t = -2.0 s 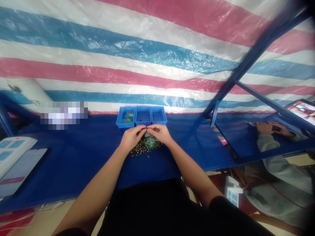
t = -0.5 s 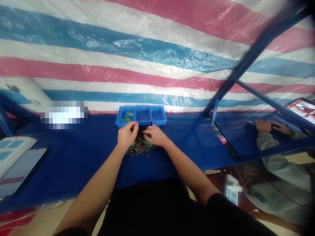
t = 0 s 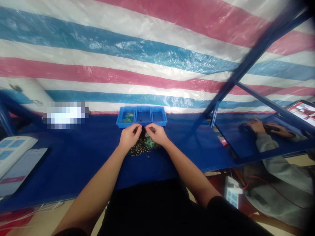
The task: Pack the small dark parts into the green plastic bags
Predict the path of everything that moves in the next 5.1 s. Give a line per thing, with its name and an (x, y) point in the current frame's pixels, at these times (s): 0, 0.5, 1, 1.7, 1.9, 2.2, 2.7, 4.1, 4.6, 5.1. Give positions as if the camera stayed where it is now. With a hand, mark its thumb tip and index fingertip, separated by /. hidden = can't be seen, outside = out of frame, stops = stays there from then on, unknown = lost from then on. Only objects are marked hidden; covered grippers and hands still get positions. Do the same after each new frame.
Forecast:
left hand: (141, 128)/(141, 128) (145, 132)/(146, 128) (146, 133)/(148, 133) (144, 131)/(145, 129) stops
right hand: (147, 129)/(146, 130) (150, 128)/(150, 123) (148, 134)/(147, 129) stops

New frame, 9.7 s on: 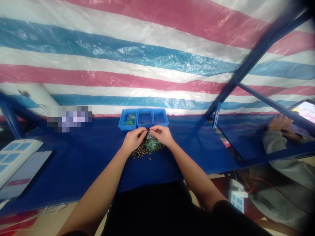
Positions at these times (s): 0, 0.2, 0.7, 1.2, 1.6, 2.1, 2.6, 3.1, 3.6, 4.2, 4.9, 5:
left hand: (146, 133)/(146, 132) (146, 133)/(147, 132) (146, 133)/(147, 131) (146, 133)/(147, 132) (147, 133)/(147, 131) (146, 133)/(147, 131) (147, 133)/(147, 131) (146, 132)/(147, 131) (141, 129)/(141, 128) (142, 130)/(143, 129) (148, 135)/(148, 133) (148, 135)/(148, 133)
right hand: (150, 132)/(150, 130) (151, 132)/(150, 130) (151, 132)/(150, 130) (151, 132)/(150, 130) (151, 132)/(150, 130) (151, 132)/(150, 130) (151, 132)/(150, 130) (158, 123)/(158, 116) (147, 138)/(145, 134) (148, 138)/(147, 139) (151, 129)/(151, 130) (150, 130)/(150, 129)

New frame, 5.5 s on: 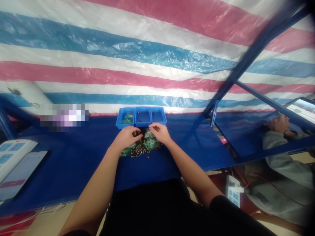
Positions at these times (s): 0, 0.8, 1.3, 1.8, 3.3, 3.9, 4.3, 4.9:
left hand: (142, 136)/(140, 134) (143, 134)/(143, 134) (143, 133)/(144, 134) (144, 131)/(143, 129) (145, 132)/(145, 130) stops

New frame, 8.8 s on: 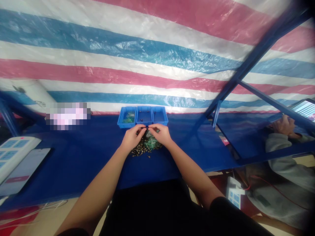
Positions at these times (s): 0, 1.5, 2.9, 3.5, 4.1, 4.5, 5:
small dark part: (147, 128) (147, 128) (148, 127) (147, 127) (148, 128) (147, 128) (152, 124)

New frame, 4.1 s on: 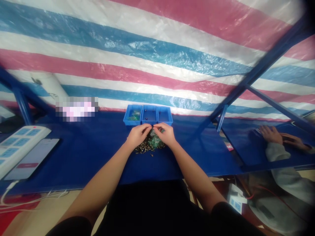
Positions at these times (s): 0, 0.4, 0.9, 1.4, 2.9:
small dark part: (153, 127) (152, 126) (158, 123) (167, 118) hidden
right hand: (155, 128)/(154, 127) (155, 129)/(153, 127) (159, 126)/(158, 124) (169, 119)/(167, 118) (162, 132)/(161, 131)

